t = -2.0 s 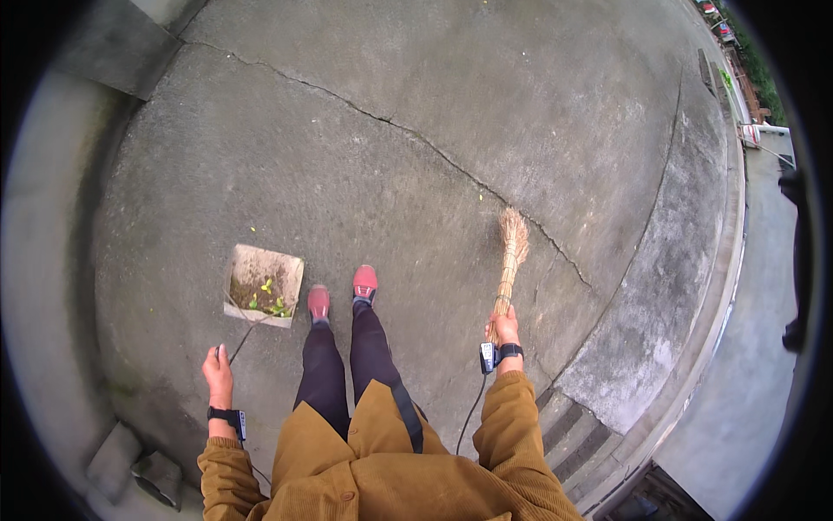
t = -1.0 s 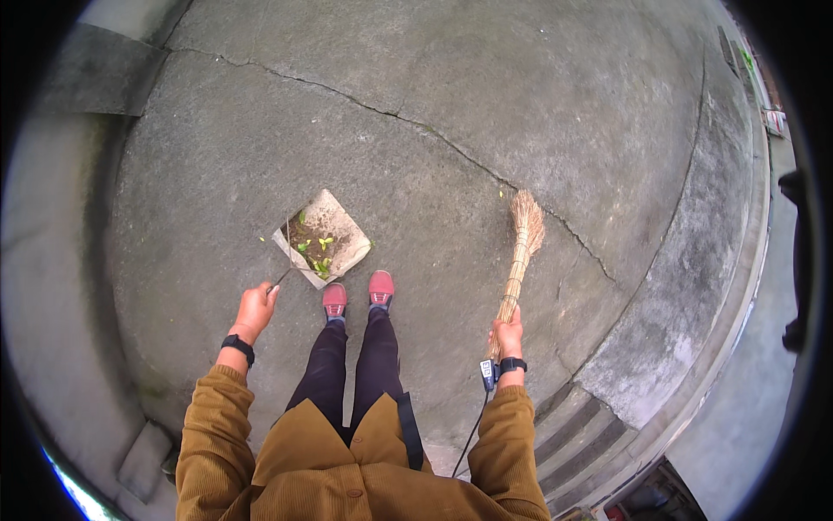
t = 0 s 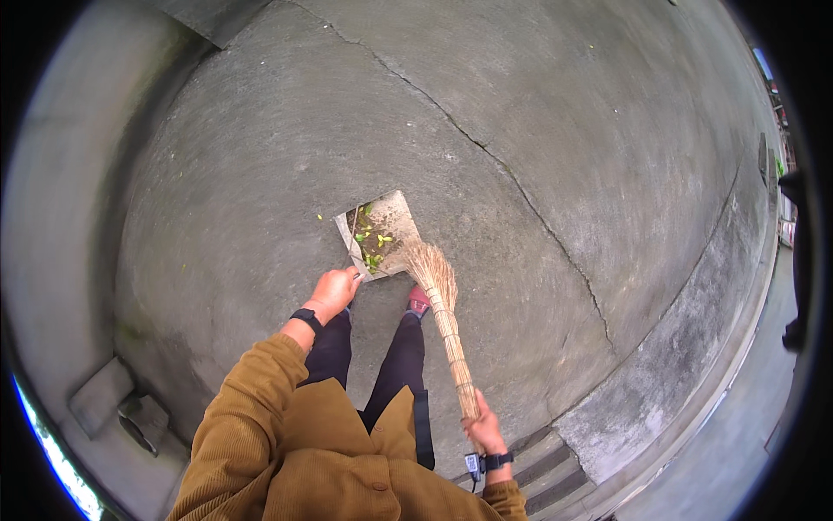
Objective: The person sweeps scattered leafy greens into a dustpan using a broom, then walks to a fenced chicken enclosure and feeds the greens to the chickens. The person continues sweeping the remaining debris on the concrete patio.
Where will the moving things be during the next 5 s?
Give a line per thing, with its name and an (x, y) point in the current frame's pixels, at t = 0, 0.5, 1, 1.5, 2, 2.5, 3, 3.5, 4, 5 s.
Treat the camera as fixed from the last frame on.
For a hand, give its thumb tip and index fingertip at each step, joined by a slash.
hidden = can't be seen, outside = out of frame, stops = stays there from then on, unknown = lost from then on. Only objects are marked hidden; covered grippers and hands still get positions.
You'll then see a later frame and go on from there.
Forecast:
straw broom: (444, 317) (375, 252) (327, 259) (439, 242) (528, 242) (586, 328) (621, 413) (530, 517) (653, 484) (725, 364)
long-handled dustpan with leafy scraps: (377, 237) (282, 251) (250, 240) (263, 255) (228, 183) (155, 144) (116, 397) outside (270, 485) hidden
left hand: (361, 278)/(352, 280) (270, 307)/(265, 313) (244, 271)/(243, 275) (233, 273)/(230, 282) (164, 192)/(165, 209) (95, 244)/(106, 260) (90, 452)/(88, 435) outside (129, 507)/(127, 500) unknown
right hand: (464, 418)/(475, 388) (403, 344)/(412, 309) (389, 331)/(381, 297) (444, 341)/(467, 310) (501, 324)/(512, 312) (530, 449)/(545, 421) (544, 502)/(569, 464) outside outside (718, 409)/(709, 400)

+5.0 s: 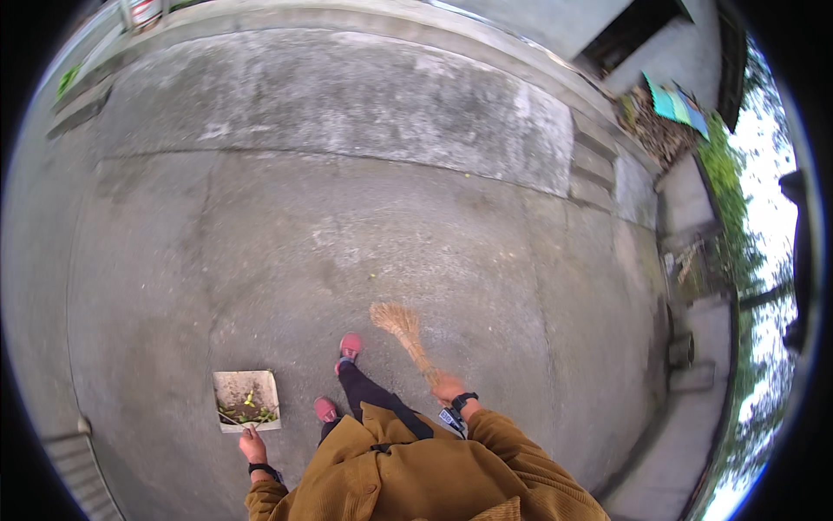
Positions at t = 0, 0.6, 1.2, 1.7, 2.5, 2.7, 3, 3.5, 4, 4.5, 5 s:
straw broom: (411, 341) (408, 290) (416, 288) (510, 225) (558, 159) (552, 153) (538, 162) (531, 169) (506, 162) (496, 160) (489, 151)
long-handled dustpan with leafy scraps: (247, 400) (302, 254) (328, 245) (389, 187) (486, 145) (485, 144) (484, 147) (472, 149) (466, 147) (459, 148) (456, 147)
left hand: (251, 424)/(253, 434) (287, 283)/(279, 288) (308, 254)/(300, 258) (357, 176)/(351, 184) (472, 143)/(468, 146) (475, 143)/(471, 147) (478, 148)/(474, 151) (470, 154)/(465, 158) (474, 156)/(469, 161) stops
right hand: (432, 389)/(432, 373) (411, 337)/(415, 328) (427, 349)/(434, 332) (518, 260)/(520, 255) (560, 178)/(561, 176) (553, 171)/(556, 170) (567, 186)/(563, 180) (537, 184)/(537, 183) (530, 182)/(524, 179) (524, 181)/(517, 175) (521, 170)/(512, 164)

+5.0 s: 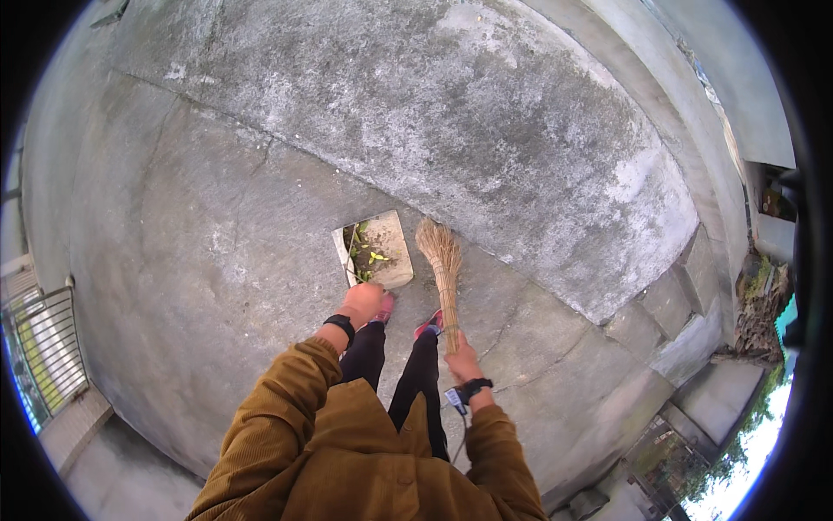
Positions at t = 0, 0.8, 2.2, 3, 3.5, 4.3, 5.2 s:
straw broom: (445, 279) (401, 286) (81, 116) (56, 128) (36, 177) (29, 241) (34, 310)
long-handled dustpan with leafy scraps: (374, 251) (300, 219) (57, 196) (49, 216) (30, 235) (31, 285) (48, 340)
left hand: (383, 295)/(376, 297) (272, 264)/(271, 271) (58, 215)/(60, 215) (47, 234)/(47, 231) (30, 249)/(30, 247) (31, 293)/(31, 291) (49, 347)/(48, 344)
right hand: (453, 360)/(460, 332) (483, 385)/(478, 338) (91, 86)/(95, 84) (58, 120)/(62, 118) (38, 166)/(39, 166) (29, 233)/(30, 233) (31, 302)/(32, 302)

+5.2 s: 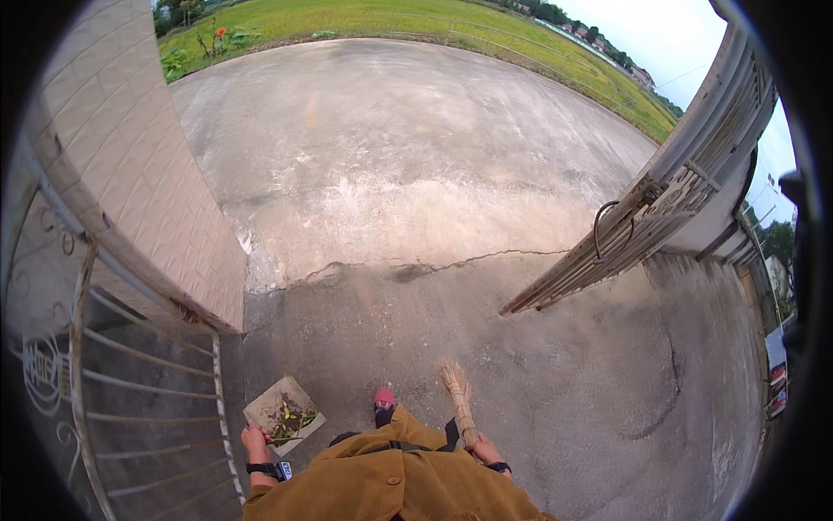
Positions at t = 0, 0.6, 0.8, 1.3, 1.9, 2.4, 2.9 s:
straw broom: (459, 401) (471, 224) (473, 202) (477, 156) (463, 142) (480, 140) (443, 135)
long-handled dustpan with leafy scraps: (284, 415) (340, 205) (360, 178) (395, 136) (409, 122) stops
left hand: (247, 418)/(255, 424) (311, 204)/(313, 209) (330, 169)/(332, 175) (373, 132)/(371, 137) (395, 119)/(392, 122) (392, 117)/(389, 119) (398, 114)/(394, 117)
right hand: (466, 447)/(468, 435) (471, 249)/(475, 248) (471, 220)/(475, 220) (478, 167)/(481, 168) (471, 148)/(474, 150) (478, 148)/(485, 149) (465, 140)/(465, 143)

